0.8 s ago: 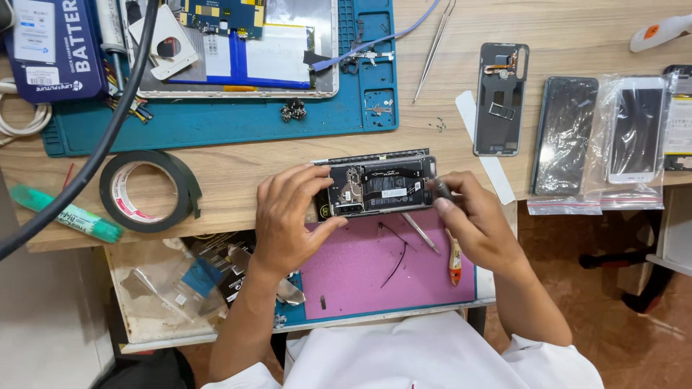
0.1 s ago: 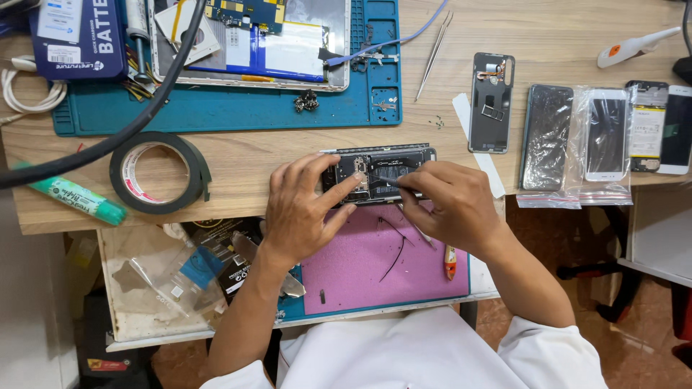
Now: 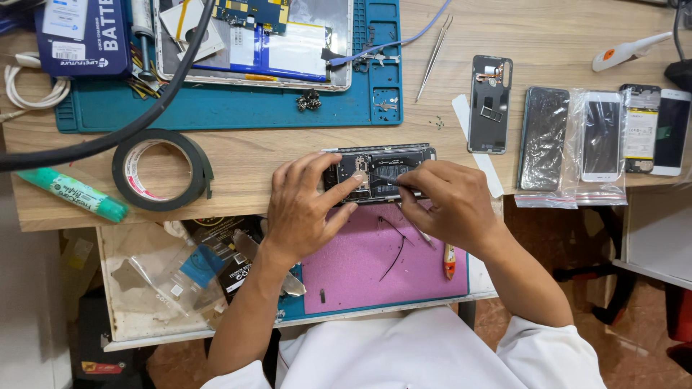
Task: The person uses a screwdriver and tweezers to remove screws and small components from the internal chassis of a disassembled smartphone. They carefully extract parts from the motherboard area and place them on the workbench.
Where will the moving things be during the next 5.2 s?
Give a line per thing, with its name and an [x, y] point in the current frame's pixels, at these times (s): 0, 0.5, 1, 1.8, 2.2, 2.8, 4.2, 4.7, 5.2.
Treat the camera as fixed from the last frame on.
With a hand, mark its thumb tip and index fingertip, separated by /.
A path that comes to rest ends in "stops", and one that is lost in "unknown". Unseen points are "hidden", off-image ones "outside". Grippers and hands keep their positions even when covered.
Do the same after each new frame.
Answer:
small dark precision screwdriver: [409, 188] [407, 187] [400, 186] [390, 178] [391, 179] [375, 174] [381, 173] [383, 173] [387, 172]
right hand: [401, 186]/[399, 182] [401, 184]/[398, 182] [393, 182]/[396, 178] [391, 173]/[400, 178] [392, 174]/[399, 179] [377, 177]/[367, 163] [386, 180]/[370, 158] [394, 182]/[369, 157] [383, 184]/[377, 152]

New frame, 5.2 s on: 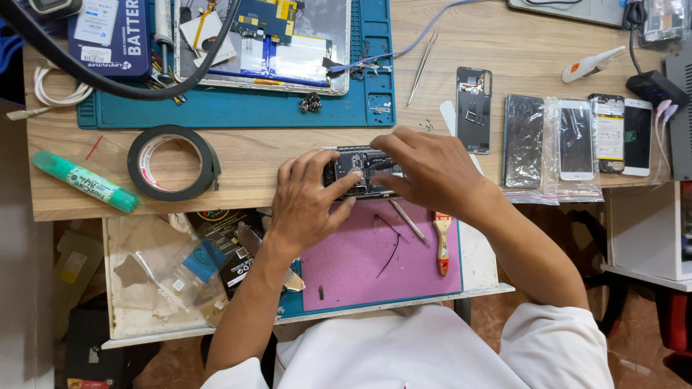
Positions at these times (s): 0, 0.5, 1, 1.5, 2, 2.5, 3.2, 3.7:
small dark precision screwdriver: [383, 163] [388, 166] [353, 203] [291, 181] [293, 175] [302, 178] [316, 182] [319, 185]
silver metal tweezers: [422, 67] [422, 67] [422, 67] [422, 67] [431, 85] [423, 170] [411, 185] [407, 181]
left hand: [352, 199]/[356, 178] [353, 199]/[356, 180] [343, 217]/[359, 190] [288, 170]/[299, 185] [291, 169]/[298, 185] [302, 171]/[309, 187] [339, 184]/[329, 172] [340, 190]/[333, 175]
right hand: [379, 174]/[373, 145] [392, 169]/[388, 163] [358, 212]/[368, 217] [424, 61]/[446, 58] [440, 94]/[440, 73] [436, 179]/[420, 160] [400, 186]/[404, 178] [397, 181]/[399, 173]

